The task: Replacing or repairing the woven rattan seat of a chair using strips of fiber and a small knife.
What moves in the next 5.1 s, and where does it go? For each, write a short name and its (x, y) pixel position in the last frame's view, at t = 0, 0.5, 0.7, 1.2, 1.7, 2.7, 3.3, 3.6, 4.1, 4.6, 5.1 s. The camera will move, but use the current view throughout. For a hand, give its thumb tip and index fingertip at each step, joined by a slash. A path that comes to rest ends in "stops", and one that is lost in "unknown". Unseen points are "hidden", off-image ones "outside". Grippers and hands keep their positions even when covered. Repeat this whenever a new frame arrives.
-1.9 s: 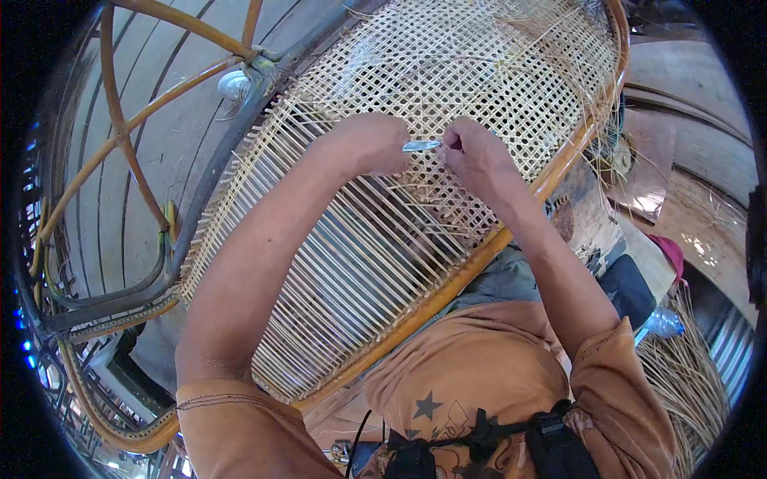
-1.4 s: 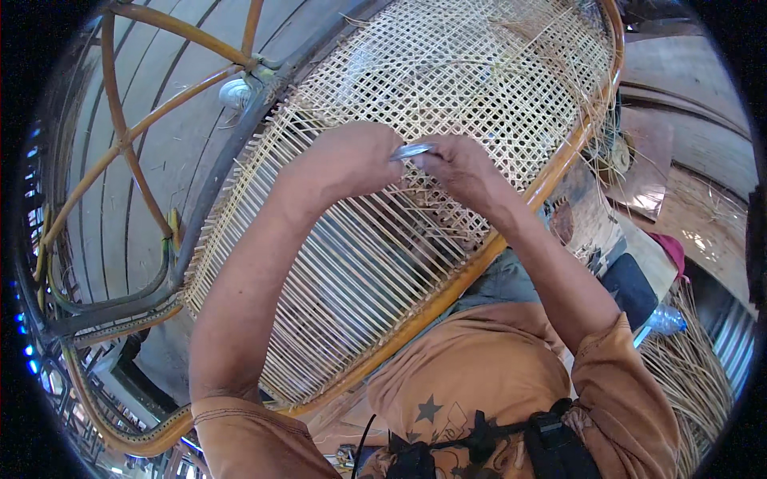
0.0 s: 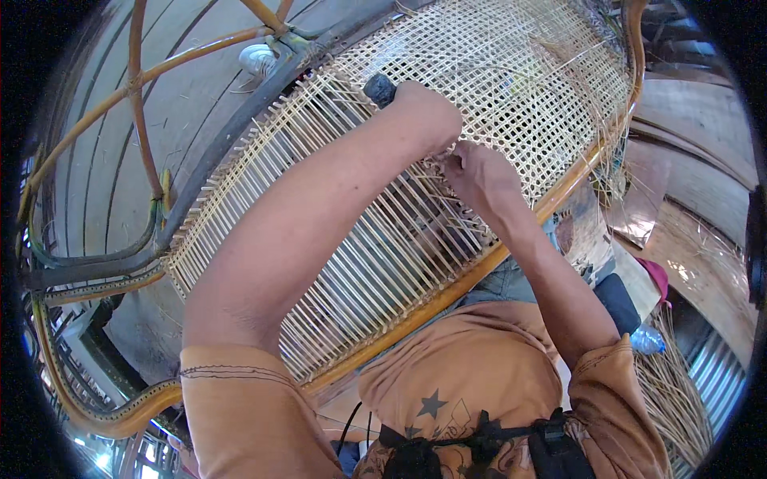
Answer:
small knife with black handle: (387, 95) (319, 99) (313, 129) (318, 156) (327, 173) (365, 86) (368, 85) (412, 105) (395, 128) (392, 133) (415, 130)
left hand: (430, 141)/(432, 138) (405, 136)/(384, 121) (409, 143)/(383, 134) (396, 157)/(384, 158) (402, 160)/(389, 164) (408, 144)/(406, 132) (416, 143)/(407, 133) (406, 126)/(400, 121) (340, 72)/(374, 84) (353, 67)/(368, 100) (395, 62)/(397, 96)
right hand: (453, 167)/(458, 162) (448, 151)/(451, 151) (432, 151)/(429, 153) (440, 162)/(442, 166) (442, 165)/(443, 167) (440, 165)/(442, 167) (442, 164)/(445, 170) (447, 162)/(450, 162) (431, 143)/(429, 153) (444, 156)/(438, 152) (448, 156)/(440, 154)

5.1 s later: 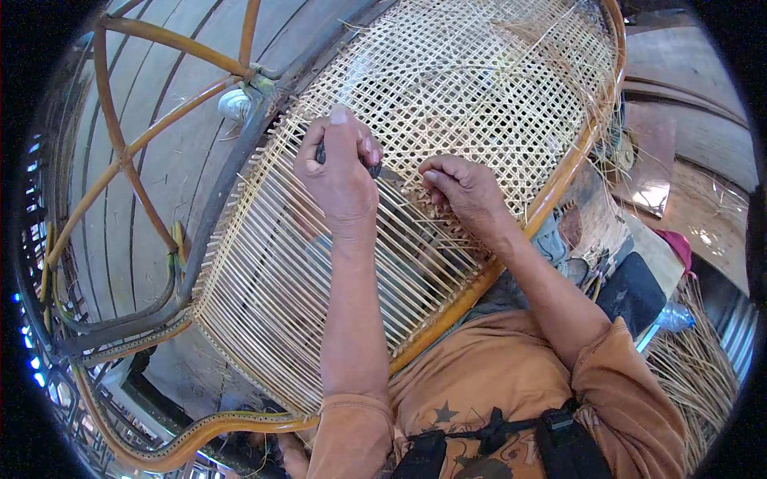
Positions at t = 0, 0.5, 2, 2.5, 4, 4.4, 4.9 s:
small knife with black handle: (373, 170) (366, 154) (362, 159) (370, 149) (480, 226) (456, 211) (447, 215)
left hand: (334, 107)/(348, 138) (333, 89)/(338, 114) (318, 98)/(331, 118) (344, 84)/(350, 109) (476, 259)/(465, 237) (437, 202)/(472, 225) (436, 203)/(460, 215)
right hand: (429, 175)/(421, 173) (426, 175)/(418, 172) (427, 173)/(418, 169) (428, 173)/(419, 168) (486, 244)/(483, 219) (470, 228)/(462, 212) (453, 230)/(459, 219)

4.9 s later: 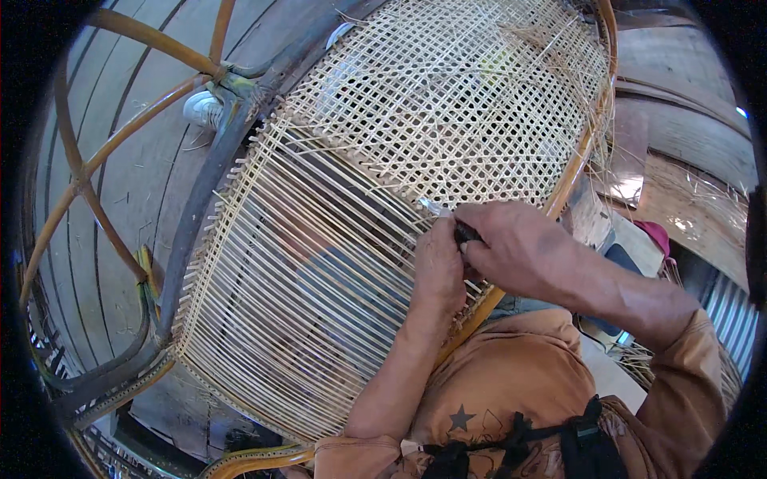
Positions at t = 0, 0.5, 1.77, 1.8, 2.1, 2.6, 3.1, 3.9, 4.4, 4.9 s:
small knife with black handle: (463, 230) (461, 234) (450, 255) (449, 256) (450, 255) (462, 308) (365, 208) (384, 212) (373, 206) (311, 273)
left hand: (443, 215)/(468, 226) (449, 214)/(469, 219) (430, 225)/(449, 225) (429, 226)/(449, 225) (427, 226)/(445, 230) (439, 282)/(464, 281) (352, 219)/(344, 216) (379, 237)/(369, 239) (366, 219)/(355, 222) (390, 196)/(355, 221)
right hand: (472, 245)/(474, 232) (473, 258)/(473, 232) (442, 200)/(446, 198) (444, 201)/(448, 199) (440, 196)/(445, 193) (439, 193)/(445, 191) (431, 191)/(436, 193) (428, 187)/(426, 185) (416, 182)/(417, 182) (421, 187)/(412, 182)

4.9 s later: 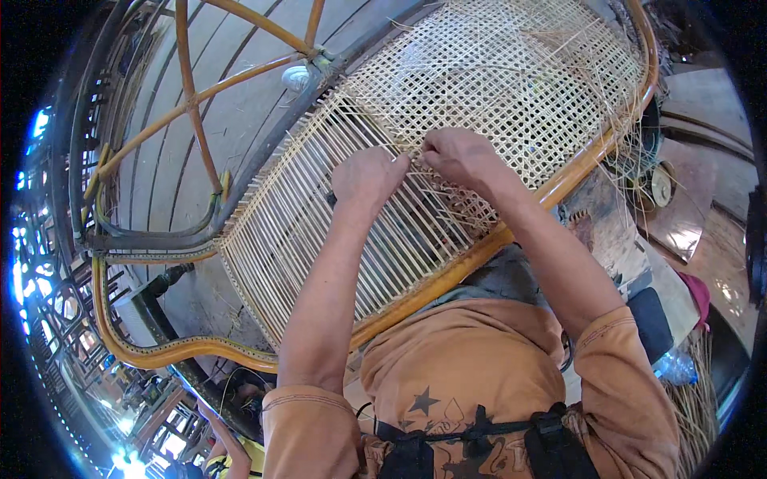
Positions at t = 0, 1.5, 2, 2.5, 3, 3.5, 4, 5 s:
small knife with black handle: (334, 199) (485, 150) (471, 121) (463, 171) (461, 173) (432, 162) (499, 172) (451, 256)
left hand: (407, 156)/(382, 173) (405, 179)/(405, 175) (396, 172)/(395, 166) (404, 167)/(404, 167) (411, 171)/(411, 164) (414, 172)/(421, 159) (420, 168)/(420, 162) (477, 256)/(471, 254)
right hand: (437, 157)/(434, 154) (467, 163)/(473, 146) (454, 129)/(458, 126) (465, 174)/(481, 174) (462, 178)/(480, 179) (457, 168)/(462, 164) (500, 179)/(512, 183) (533, 204)/(531, 194)

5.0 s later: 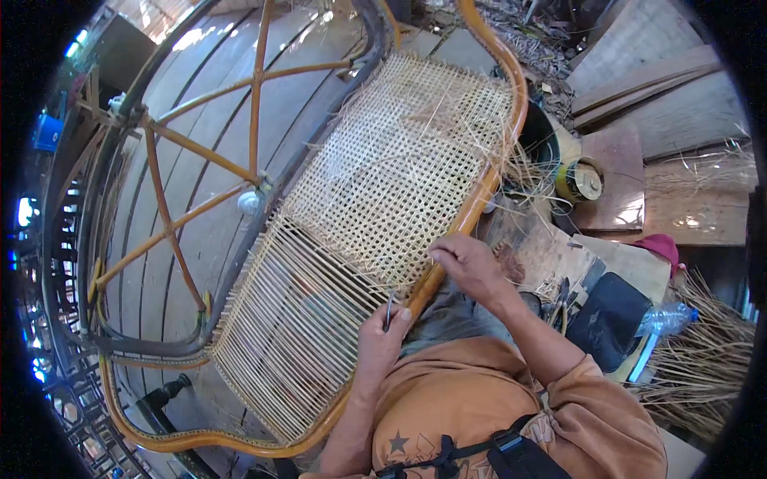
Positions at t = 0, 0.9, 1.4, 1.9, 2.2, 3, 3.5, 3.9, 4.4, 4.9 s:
small knife with black handle: (387, 319) (419, 321) (411, 319) (406, 316) (420, 312) hidden hidden hidden (335, 261) (435, 295)
single thin rattan strip: hidden hidden hidden (521, 228) (506, 240) (447, 268) (456, 259) (496, 210) (471, 210) (468, 217)
left hand: (407, 312)/(405, 313) (431, 322)/(421, 321) (422, 317)/(415, 317) (416, 317)/(410, 320) (445, 325)/(438, 326) (385, 342)/(382, 347) (317, 297)/(315, 303) (331, 220)/(326, 227) (333, 232)/(334, 236) (443, 269)/(445, 270)
right hand: (436, 256)/(435, 249) (463, 227)/(464, 216) (545, 230)/(545, 225) (526, 239)/(527, 235) (502, 286)/(501, 285) (497, 199)/(493, 200) (513, 246)/(506, 244) (546, 210)/(540, 211) (463, 236)/(469, 242) (474, 256)/(467, 267)

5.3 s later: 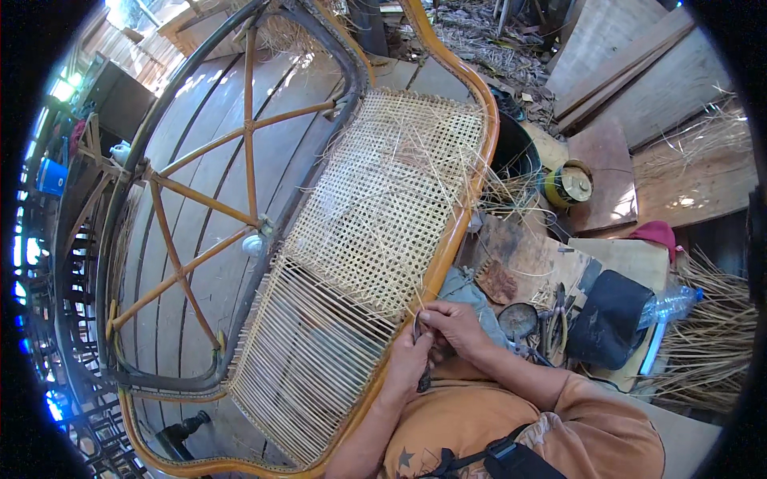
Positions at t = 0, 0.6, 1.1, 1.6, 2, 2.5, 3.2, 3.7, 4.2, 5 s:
small knife with black handle: (419, 350) (435, 336) (444, 344) (444, 341) (444, 344) (445, 343) (450, 340) (392, 300) (393, 223) (378, 272)
single thin rattan strip: (419, 296) (428, 303) (506, 226) (583, 302) hidden hidden hidden hidden hidden hidden
bunch of loose rattan strands: (422, 151) (422, 151) (422, 151) (422, 151) (422, 151) (410, 153) (402, 153) (385, 163) (382, 203) (372, 235)
left hand: (431, 330)/(435, 331) (443, 341)/(443, 341) (458, 352)/(458, 348) (460, 347)/(460, 341) (458, 347)/(458, 344) (458, 345)/(459, 342) (460, 343)/(460, 348) (405, 294)/(405, 303) (393, 223)/(380, 224) (369, 247)/(365, 247)
right hand: (425, 310)/(417, 312) (425, 286)/(419, 283) (456, 292)/(446, 290) (573, 340)/(570, 342) (548, 298)/(553, 292) (429, 180)/(431, 172) (414, 172)/(411, 170) (414, 131)/(424, 123) (408, 226)/(402, 216) (436, 136)/(441, 136)

